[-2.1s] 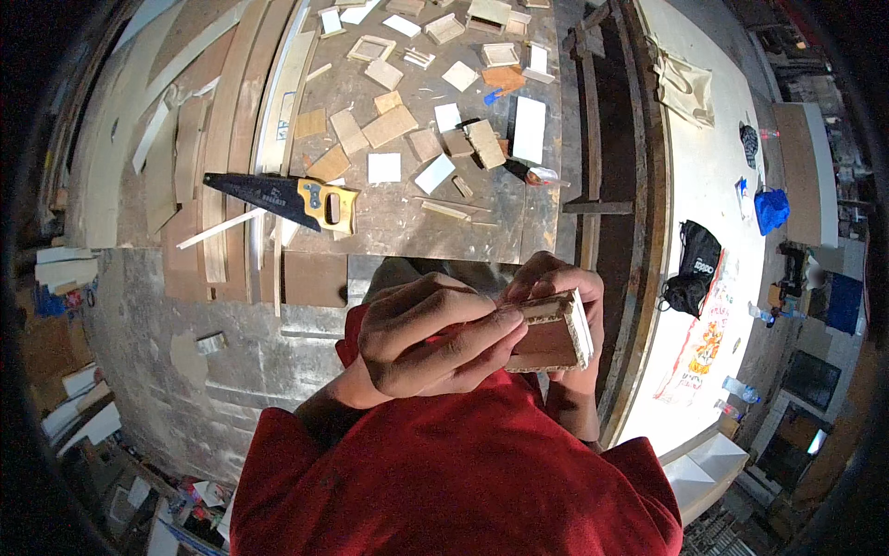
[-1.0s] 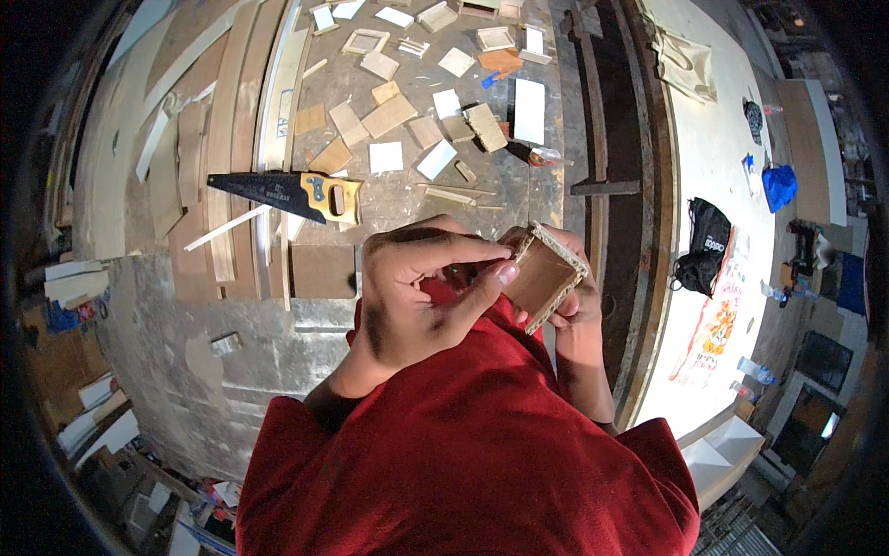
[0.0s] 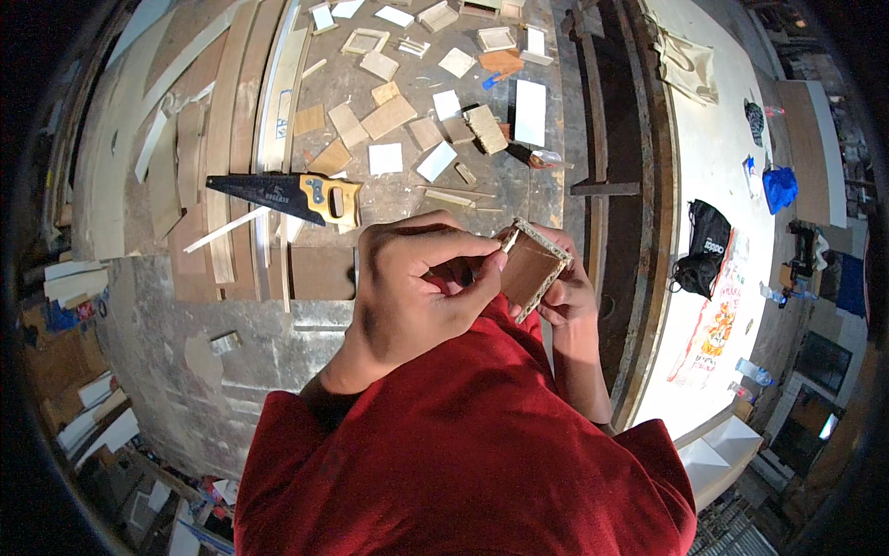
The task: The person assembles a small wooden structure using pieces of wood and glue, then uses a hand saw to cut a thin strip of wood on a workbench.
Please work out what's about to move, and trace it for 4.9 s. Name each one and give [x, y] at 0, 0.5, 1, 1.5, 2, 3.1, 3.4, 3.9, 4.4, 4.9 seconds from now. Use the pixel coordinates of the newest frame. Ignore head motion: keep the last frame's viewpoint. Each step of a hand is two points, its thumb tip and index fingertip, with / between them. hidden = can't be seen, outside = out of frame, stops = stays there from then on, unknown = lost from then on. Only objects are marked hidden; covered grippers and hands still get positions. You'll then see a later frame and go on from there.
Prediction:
small open wooden box: [531, 268] [527, 250] [523, 248] [524, 246] [523, 245] [532, 224] [535, 226] [524, 252] stops
left hand: [494, 256]/[495, 246] [490, 246]/[488, 226] [485, 243]/[484, 223] [491, 241]/[488, 221] [491, 233]/[487, 220] [471, 247]/[501, 206] [484, 253]/[505, 211] [486, 235]/[486, 219] [492, 240]/[489, 225] [491, 241]/[488, 224]
right hand: [552, 293]/[514, 231] [554, 277]/[503, 217] [546, 274]/[510, 213] [548, 273]/[509, 213] [546, 272]/[502, 215] [584, 223]/[507, 206] [585, 229]/[515, 212] [563, 264]/[517, 210] [559, 275]/[527, 218] [551, 281]/[514, 220]

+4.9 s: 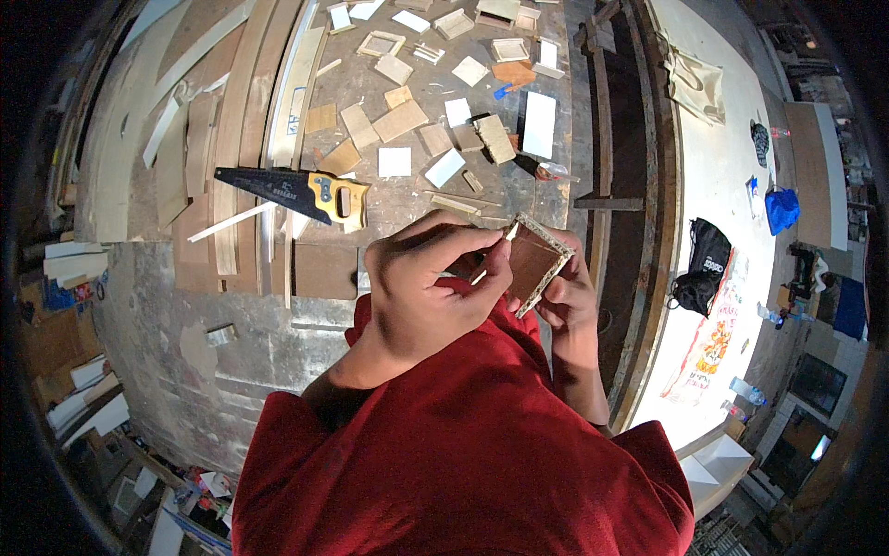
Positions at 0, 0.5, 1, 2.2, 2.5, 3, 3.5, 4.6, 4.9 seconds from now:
small open wooden box: [531, 263] [535, 262] [536, 261] [535, 248] [532, 248] [519, 250] [524, 271] [534, 291] [522, 282]
left hand: [499, 248]/[498, 232] [505, 253]/[505, 234] [507, 250]/[507, 232] [501, 223]/[497, 211] [494, 228]/[490, 202] [502, 289]/[502, 257] [505, 316]/[510, 286] [487, 355]/[509, 280] [468, 334]/[483, 276]
right hand: [554, 290]/[521, 229] [557, 291]/[515, 230] [557, 286]/[529, 228] [564, 265]/[535, 223] [569, 267]/[528, 222] [537, 301]/[503, 220] [527, 319]/[513, 238] [604, 285]/[509, 253] [590, 292]/[489, 250]

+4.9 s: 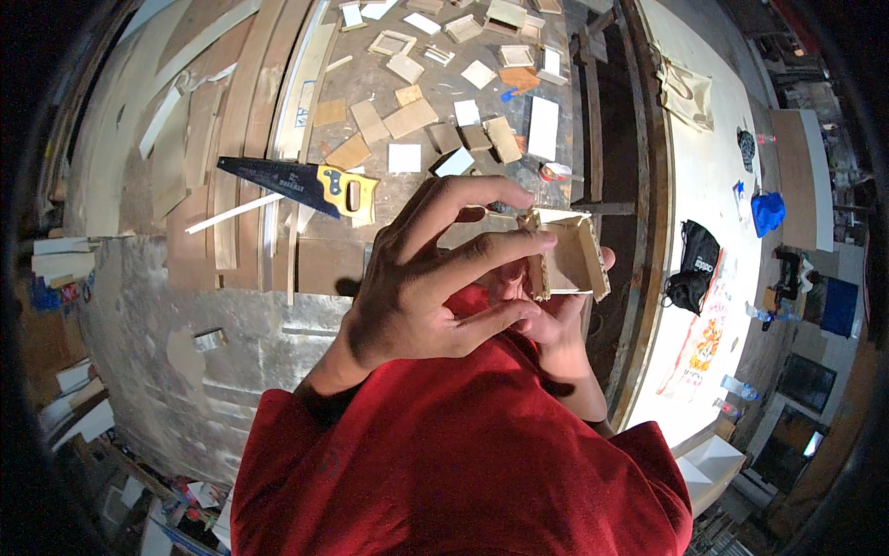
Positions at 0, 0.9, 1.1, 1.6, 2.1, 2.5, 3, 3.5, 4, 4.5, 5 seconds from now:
small open wooden box: [565, 254] [521, 280] [519, 276] [513, 268] [508, 270] [502, 267] [485, 231] [482, 220] [489, 212] [482, 218] [455, 218]
left hand: [522, 303]/[551, 237] [484, 249]/[503, 218] [489, 250]/[498, 214] [482, 250]/[488, 203] [476, 246]/[483, 214] [470, 243]/[477, 214] [422, 191]/[450, 190] [410, 191]/[446, 199] [425, 185]/[460, 201] [442, 190]/[463, 207] [432, 197]/[438, 209]
right hand: [617, 269]/[525, 231] [566, 287]/[484, 239] [567, 289]/[481, 238] unknown

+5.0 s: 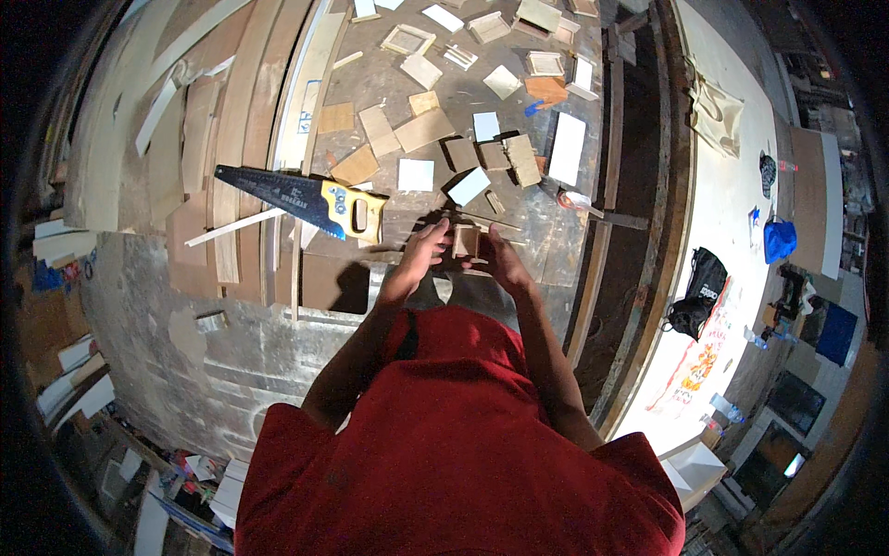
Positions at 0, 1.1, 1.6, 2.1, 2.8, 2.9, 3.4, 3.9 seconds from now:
small open wooden box: [467, 242] [461, 242] [433, 244] [432, 245] [433, 235] stops
small thin wood stick: hidden hidden hidden hidden hidden hidden [517, 239] [472, 252]
left hand: [444, 221]/[449, 227] [426, 230]/[436, 233] [408, 249]/[419, 246] [409, 251]/[416, 247] [410, 272]/[401, 269] [404, 270]/[392, 263] [380, 255]/[382, 246] [396, 257]/[390, 256]
right hand: [495, 225]/[466, 234] [474, 220]/[466, 240] [441, 228]/[448, 234] [440, 221]/[440, 218] [506, 242]/[508, 233] [517, 246]/[517, 236] [522, 243]/[523, 239] [482, 248]/[478, 248]

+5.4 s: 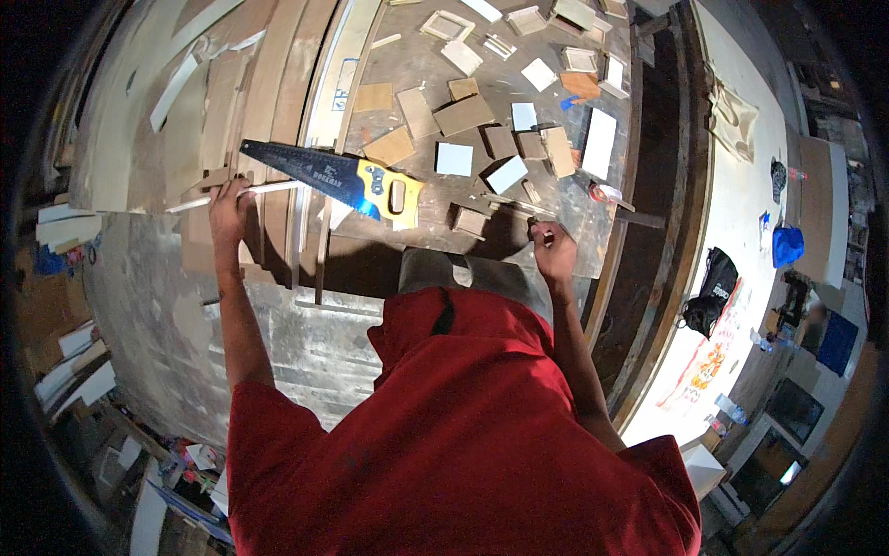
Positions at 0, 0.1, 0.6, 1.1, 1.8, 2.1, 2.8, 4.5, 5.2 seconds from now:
long thin pale wood strip: [233, 193] [233, 195] [219, 188] [183, 198] [507, 300] [544, 300] [604, 266] [586, 257] [685, 244]
left hand: [251, 190]/[244, 184] [245, 194]/[241, 190] [211, 186]/[207, 181] [158, 211]/[156, 206] [503, 303]/[498, 295] [535, 300]/[527, 275] [489, 234]/[436, 226] [560, 264]/[529, 241] [718, 232]/[713, 228]
right hand: [536, 227]/[541, 226] [536, 227]/[541, 226] [540, 231]/[545, 227] [552, 225]/[556, 222] [552, 296]/[562, 270] [557, 304]/[559, 300] [613, 276]/[609, 279] [612, 273]/[609, 269] [690, 262]/[675, 253]

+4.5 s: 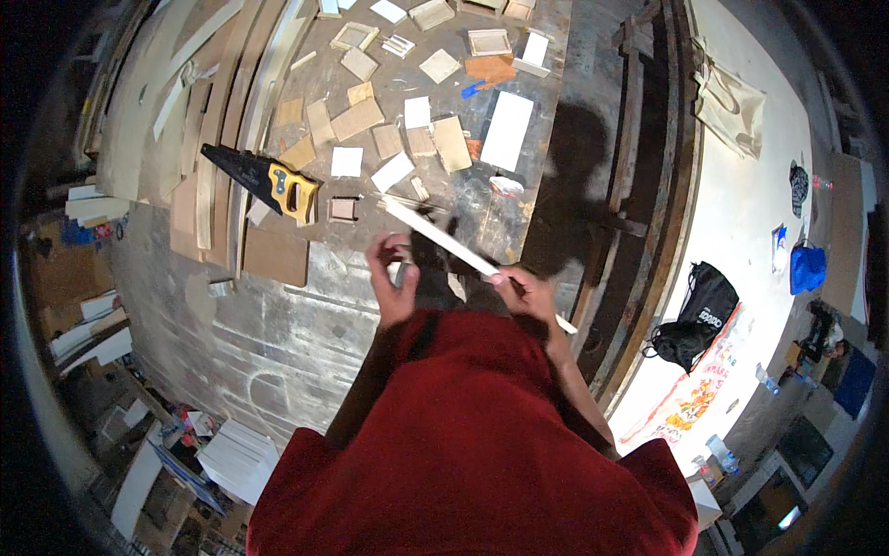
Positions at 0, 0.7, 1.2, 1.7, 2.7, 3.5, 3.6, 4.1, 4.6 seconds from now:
long thin pale wood strip: [475, 260] [462, 239] [403, 300] [409, 301] [296, 318] [251, 317] [250, 317] [246, 259] [516, 260]
hand saw with yellow handle: [267, 182] [267, 182] [267, 182] [267, 182] [267, 182] [261, 172] [258, 172] hidden [693, 290]
left hand: [412, 263]/[382, 238] [501, 213]/[512, 209] [475, 282]/[473, 279] [495, 271]/[490, 272] [318, 274]/[322, 277] [280, 275]/[279, 280] [279, 277]/[278, 282] [92, 277]/[102, 273] [328, 176]/[342, 172]
right hand: [495, 279]/[499, 276] [568, 270]/[551, 257] [553, 268]/[548, 266] [531, 267]/[527, 262] [310, 185]/[325, 168] [292, 184]/[308, 173] [283, 180]/[299, 170] [683, 281]/[678, 111] [675, 349]/[680, 339]

